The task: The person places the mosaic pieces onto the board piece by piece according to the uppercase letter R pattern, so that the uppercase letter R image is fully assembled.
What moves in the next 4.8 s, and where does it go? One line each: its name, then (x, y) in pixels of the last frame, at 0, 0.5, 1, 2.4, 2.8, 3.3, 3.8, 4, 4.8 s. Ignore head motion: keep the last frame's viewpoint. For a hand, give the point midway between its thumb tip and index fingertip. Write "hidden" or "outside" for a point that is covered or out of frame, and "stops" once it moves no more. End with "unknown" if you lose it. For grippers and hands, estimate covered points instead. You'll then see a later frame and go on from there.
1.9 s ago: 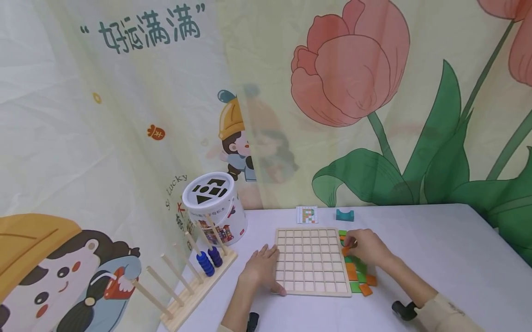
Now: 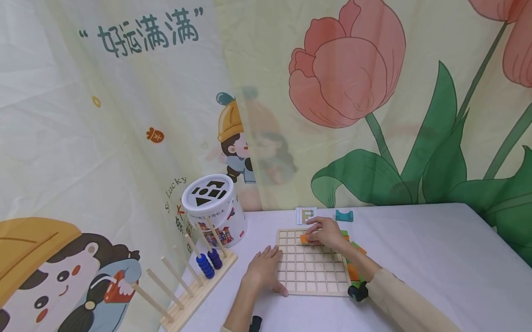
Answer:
light green square tile: (345, 233) (345, 233) (345, 233) (345, 233) (346, 233) (347, 231) (336, 230) (330, 231) (311, 235)
right hand: (305, 231) (300, 229) (301, 231) (344, 227) (344, 230) (347, 228) (338, 225) (330, 225) (310, 230)

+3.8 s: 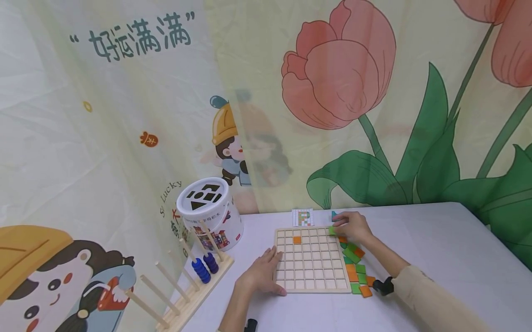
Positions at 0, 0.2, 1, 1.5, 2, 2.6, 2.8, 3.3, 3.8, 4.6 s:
light green square tile: (332, 231) (325, 232) (307, 236) stops
orange square tile: (343, 240) (343, 240) (343, 240) (343, 240) (343, 240) (343, 240) (343, 240) (343, 240) (343, 240) (329, 233)
right hand: (334, 226) (326, 226) (306, 231) (305, 234) (305, 235) (316, 227) (322, 226) (338, 231) (341, 236) (329, 230)

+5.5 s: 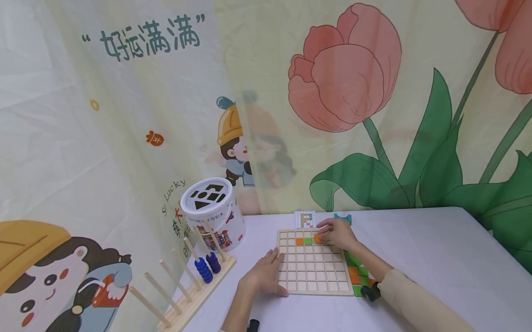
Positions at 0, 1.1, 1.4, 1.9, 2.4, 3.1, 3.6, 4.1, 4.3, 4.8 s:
dark green quarter-circle tile: (346, 248) (346, 248) (346, 248) (346, 248) (346, 246) (345, 245) (341, 241) (332, 238) (330, 238) (326, 241)
right hand: (318, 233) (316, 236) (320, 233) (333, 234) (343, 245) (344, 247) (340, 240) (331, 236) (329, 236) (326, 233)

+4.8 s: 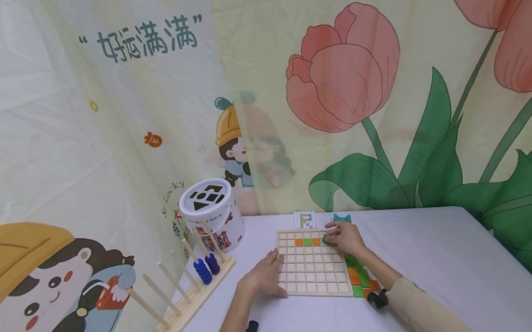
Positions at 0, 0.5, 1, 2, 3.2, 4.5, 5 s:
right hand: (325, 234) (322, 235) (323, 237) (335, 237) (355, 251) (355, 252) (348, 244)

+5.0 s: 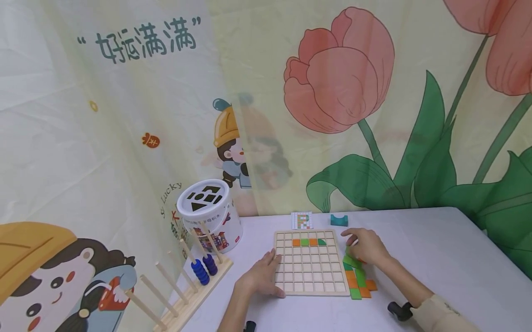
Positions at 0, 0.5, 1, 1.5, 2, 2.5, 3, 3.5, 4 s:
light green square tile: (347, 250) (330, 246) (317, 247) (306, 249) (296, 249) stops
right hand: (345, 244) (328, 238) (315, 240) (305, 241) (296, 244) (296, 247) (300, 244) (312, 240) (335, 244)

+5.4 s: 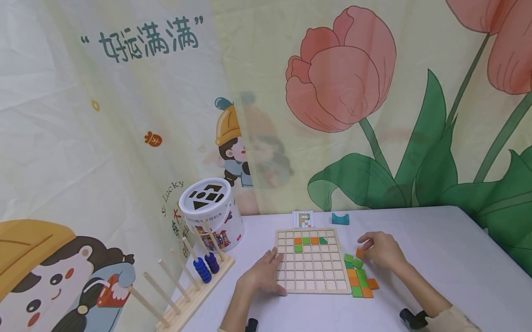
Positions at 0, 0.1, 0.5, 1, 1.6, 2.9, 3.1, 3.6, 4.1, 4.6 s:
orange square tile: (360, 253) (357, 251) (342, 246) (325, 246) (306, 250) (298, 256) stops
right hand: (361, 251) (358, 248) (344, 241) (325, 240) (306, 244) (306, 247) (312, 246) (332, 244) (348, 251) (347, 257)

